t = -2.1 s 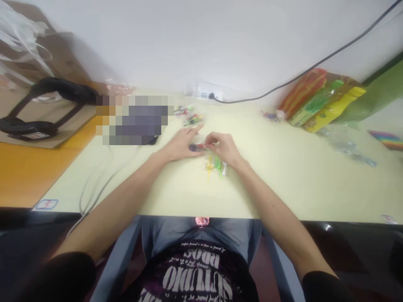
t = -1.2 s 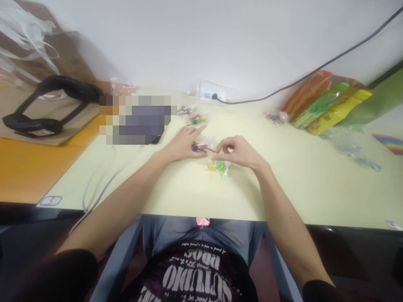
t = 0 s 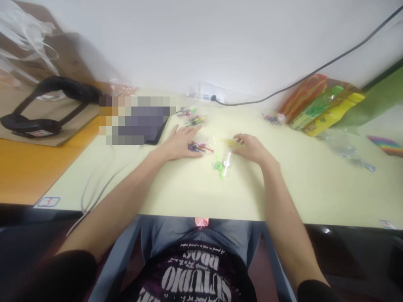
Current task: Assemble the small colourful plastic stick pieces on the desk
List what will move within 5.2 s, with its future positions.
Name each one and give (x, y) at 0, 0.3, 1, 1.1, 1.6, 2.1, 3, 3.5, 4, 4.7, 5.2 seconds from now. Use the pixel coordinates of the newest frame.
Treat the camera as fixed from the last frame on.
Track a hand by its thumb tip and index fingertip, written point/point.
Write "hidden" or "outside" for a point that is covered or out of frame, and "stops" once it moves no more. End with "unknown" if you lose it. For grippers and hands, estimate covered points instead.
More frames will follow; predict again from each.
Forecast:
yellow plastic stick piece: (230, 143) (230, 144) (215, 140) (213, 141) (205, 147) (209, 141) (194, 140) (194, 140) (194, 140) hidden hidden
white plastic stick piece: (227, 164) (227, 164) (227, 164) (227, 164) (227, 164) (227, 164) (227, 164) (227, 161) (224, 144) (208, 141) hidden
right hand: (234, 150)/(233, 140) (242, 147)/(239, 148) (229, 142)/(225, 143) (224, 143)/(220, 144) (217, 147)/(212, 148) (221, 142)/(217, 141) (220, 142)/(224, 145) (231, 173)/(240, 176) (234, 147)/(231, 152) (216, 142)/(211, 143) (214, 149)/(222, 154)

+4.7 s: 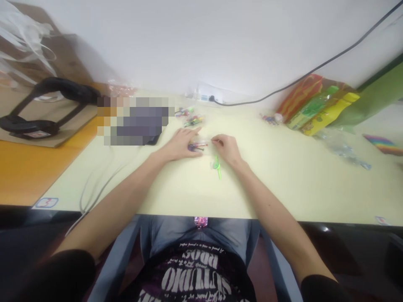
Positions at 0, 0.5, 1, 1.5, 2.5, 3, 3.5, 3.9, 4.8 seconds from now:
green plastic stick piece: (217, 165) (217, 165) (211, 162) (215, 158) (222, 144) (213, 145) (202, 145) (198, 141) (196, 144)
left hand: (202, 155)/(203, 129) (202, 153)/(201, 128) (201, 154)/(200, 127) (201, 154)/(201, 126) (202, 155)/(202, 127) (205, 159)/(207, 131) (207, 161)/(210, 133) (206, 156)/(206, 129) (200, 137)/(199, 134)
right hand: (214, 142)/(210, 143) (213, 149)/(220, 154) (225, 167)/(222, 168) (226, 162)/(225, 163) (237, 144)/(236, 145) (223, 144)/(222, 145) (210, 147)/(209, 147) (223, 133)/(221, 137) (214, 148)/(212, 150)

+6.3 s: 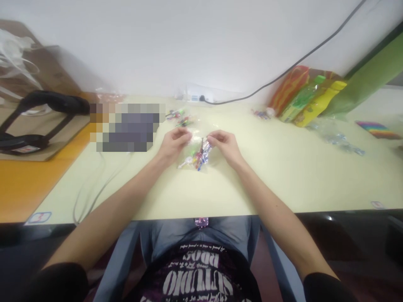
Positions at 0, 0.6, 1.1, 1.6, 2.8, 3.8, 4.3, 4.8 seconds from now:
clear plastic bag for stick pieces: (196, 154) (199, 152) (198, 154) (197, 157) (197, 159) (196, 138) (195, 134) (187, 135)
clear plastic bag for stick pieces: (259, 113) (259, 113) (259, 113) (259, 113) (259, 113) (259, 113) (258, 113) (251, 125)
left hand: (193, 136)/(188, 134) (191, 133)/(188, 127) (191, 133)/(189, 133) (195, 139)/(192, 135) (195, 143)/(195, 142) (196, 143)/(195, 123) (195, 140)/(192, 123) (191, 143)/(185, 121)
right hand: (206, 139)/(208, 139) (210, 137)/(210, 135) (215, 140)/(206, 136) (212, 140)/(213, 142) (206, 145)/(205, 150) (248, 131)/(253, 125) (259, 127)/(264, 121) (251, 141)/(251, 134)

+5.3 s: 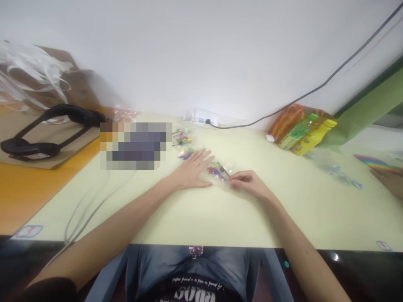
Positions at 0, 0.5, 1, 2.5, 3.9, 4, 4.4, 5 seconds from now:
clear plastic bag for stick pieces: (220, 171) (219, 174) (221, 174) (167, 136) (210, 148) stops
white plastic stick piece: hidden hidden hidden (206, 177) (204, 179) (203, 180) (203, 177) (204, 165)
left hand: (212, 184)/(215, 157) (218, 188)/(220, 166) (215, 184)/(216, 164) (170, 145)/(171, 125) (205, 173)/(210, 167) (205, 180)/(209, 175) (203, 177)/(205, 179) (205, 167)/(201, 161)
right hand: (230, 180)/(228, 182) (223, 180)/(230, 170) (234, 181)/(231, 169) (220, 189)/(216, 170) (217, 192)/(214, 189) (218, 192)/(215, 188) (218, 170)/(217, 172) (208, 168)/(208, 174)

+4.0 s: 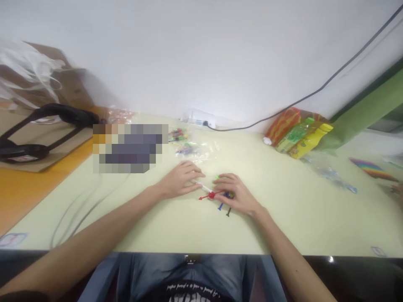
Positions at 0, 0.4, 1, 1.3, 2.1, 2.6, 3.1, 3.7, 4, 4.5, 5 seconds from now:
white plastic stick piece: (200, 185) (200, 182) (201, 170) (203, 172) (201, 171) (201, 173) (192, 170) (191, 179) (191, 180) (194, 179) (195, 186)
left hand: (202, 185)/(206, 179) (200, 182)/(202, 183) (202, 172)/(198, 166) (204, 174)/(199, 169) (200, 177)/(203, 174) (202, 175)/(201, 176) (192, 173)/(194, 173) (195, 186)/(198, 177) (195, 185)/(193, 181) (196, 186)/(200, 177) (199, 188)/(201, 184)
right hand: (215, 198)/(212, 193) (215, 175)/(214, 176) (205, 172)/(205, 178) (209, 171)/(210, 178) (204, 175)/(204, 179) (204, 176)/(205, 182) (216, 172)/(218, 179) (211, 173)/(216, 180) (215, 183)/(218, 185) (215, 197)/(215, 197) (210, 191)/(210, 191)

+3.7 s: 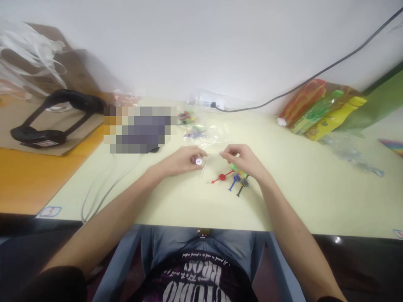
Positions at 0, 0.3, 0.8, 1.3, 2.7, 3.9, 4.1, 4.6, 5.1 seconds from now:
red plastic stick piece: (222, 178) (222, 178) (222, 178) (215, 171) (211, 157) (211, 163) (213, 163) (214, 166) (213, 167)
left hand: (204, 167)/(206, 159) (203, 166)/(201, 163) (204, 167)/(208, 159) (207, 169)/(210, 166) (213, 162)/(212, 160) (213, 166)/(212, 163) (211, 166)/(210, 162) (212, 171)/(217, 165) (212, 171)/(216, 169)
right hand: (220, 154)/(225, 161) (225, 164)/(227, 166) (224, 178)/(224, 178) (219, 172)/(218, 172) (215, 163)/(215, 167) (214, 170)/(223, 177) (220, 159)/(225, 166) (230, 168)/(234, 167) (231, 164)/(234, 166)

